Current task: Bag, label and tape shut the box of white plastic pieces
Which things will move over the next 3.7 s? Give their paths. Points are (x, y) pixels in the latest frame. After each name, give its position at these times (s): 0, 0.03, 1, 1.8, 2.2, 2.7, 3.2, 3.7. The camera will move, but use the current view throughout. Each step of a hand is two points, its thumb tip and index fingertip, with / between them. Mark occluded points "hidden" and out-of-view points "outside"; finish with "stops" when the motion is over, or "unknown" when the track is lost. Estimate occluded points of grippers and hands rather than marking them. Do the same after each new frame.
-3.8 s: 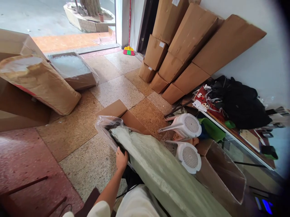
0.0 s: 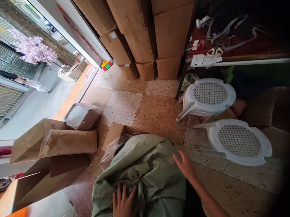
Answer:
green woven sack: (140, 175) (141, 173) (137, 171) (144, 165) (147, 165) (136, 170) (135, 177) (135, 180)
open cardboard box: (120, 136) (120, 136) (142, 145) (141, 142) stops
left hand: (132, 206)/(133, 186) (132, 204)/(133, 185) (158, 159)/(153, 158) (158, 146)/(159, 142) (161, 147)/(159, 147) (158, 150)/(158, 150) (155, 157)/(155, 157) (152, 162)/(152, 163)
right hand: (170, 155)/(172, 153) (171, 150)/(173, 146) (167, 148)/(171, 149) (159, 150)/(161, 152) (164, 151)/(167, 147) (164, 153)/(163, 153) (162, 162)/(160, 162) (160, 166)/(158, 166)

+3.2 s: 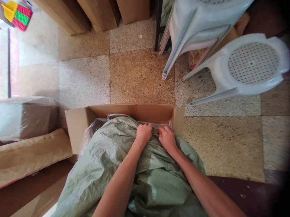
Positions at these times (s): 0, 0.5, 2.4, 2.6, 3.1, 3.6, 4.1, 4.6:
green woven sack: (129, 169) (130, 174) (118, 181) (117, 180) (117, 178) (120, 181) (122, 180) (125, 180)
open cardboard box: (127, 121) (127, 121) hidden (119, 121) (116, 119) (117, 121) (120, 121) (121, 120)
left hand: (149, 128)/(149, 129) (147, 138)/(148, 139) (148, 149)/(150, 150) (148, 149)/(150, 150) (149, 150)/(150, 146) (149, 151)/(150, 148) stops
right hand: (160, 131)/(158, 131) (160, 138)/(157, 139) unknown

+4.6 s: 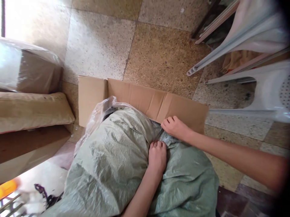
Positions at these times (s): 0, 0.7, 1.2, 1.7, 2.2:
green woven sack: (134, 166) (137, 164) (144, 160) (144, 149) (148, 151)
open cardboard box: (138, 105) (144, 95) (159, 82) (159, 90) (159, 90)
left hand: (163, 148)/(163, 144) (162, 145)/(164, 143) (155, 114)/(150, 108) (139, 111)/(132, 111) (169, 97)/(162, 103)
right hand: (166, 125)/(166, 125) (221, 90)/(211, 89) (180, 90)/(180, 84) (195, 145)/(205, 145) (166, 141)/(161, 143)

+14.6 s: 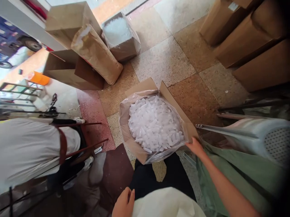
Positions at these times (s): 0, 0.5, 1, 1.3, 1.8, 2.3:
clear plastic liner bag: (153, 127) (147, 122) (150, 123) (153, 124) stops
left hand: (132, 193)/(131, 201) (132, 150)/(128, 151) (134, 144)/(130, 152) (145, 138)/(144, 144) (152, 147)/(148, 148) (134, 105)/(135, 107)
right hand: (184, 143)/(186, 140) (162, 145)/(162, 146) (163, 142)/(162, 146) (185, 149)/(184, 150) (155, 152)/(154, 155) (170, 152)/(168, 156)

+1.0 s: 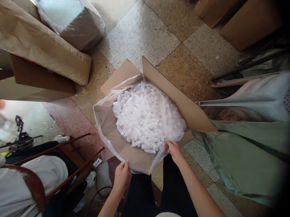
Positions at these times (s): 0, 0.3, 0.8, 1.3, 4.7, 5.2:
clear plastic liner bag: (143, 121) (147, 121) (149, 121) (150, 121) hidden hidden
left hand: (130, 157)/(127, 169) (142, 144)/(142, 151) (155, 150)/(150, 153) (115, 103)/(117, 106) unknown
right hand: (165, 138)/(165, 143) (195, 141)/(193, 141) (159, 155)/(159, 158) (178, 150)/(177, 155) unknown

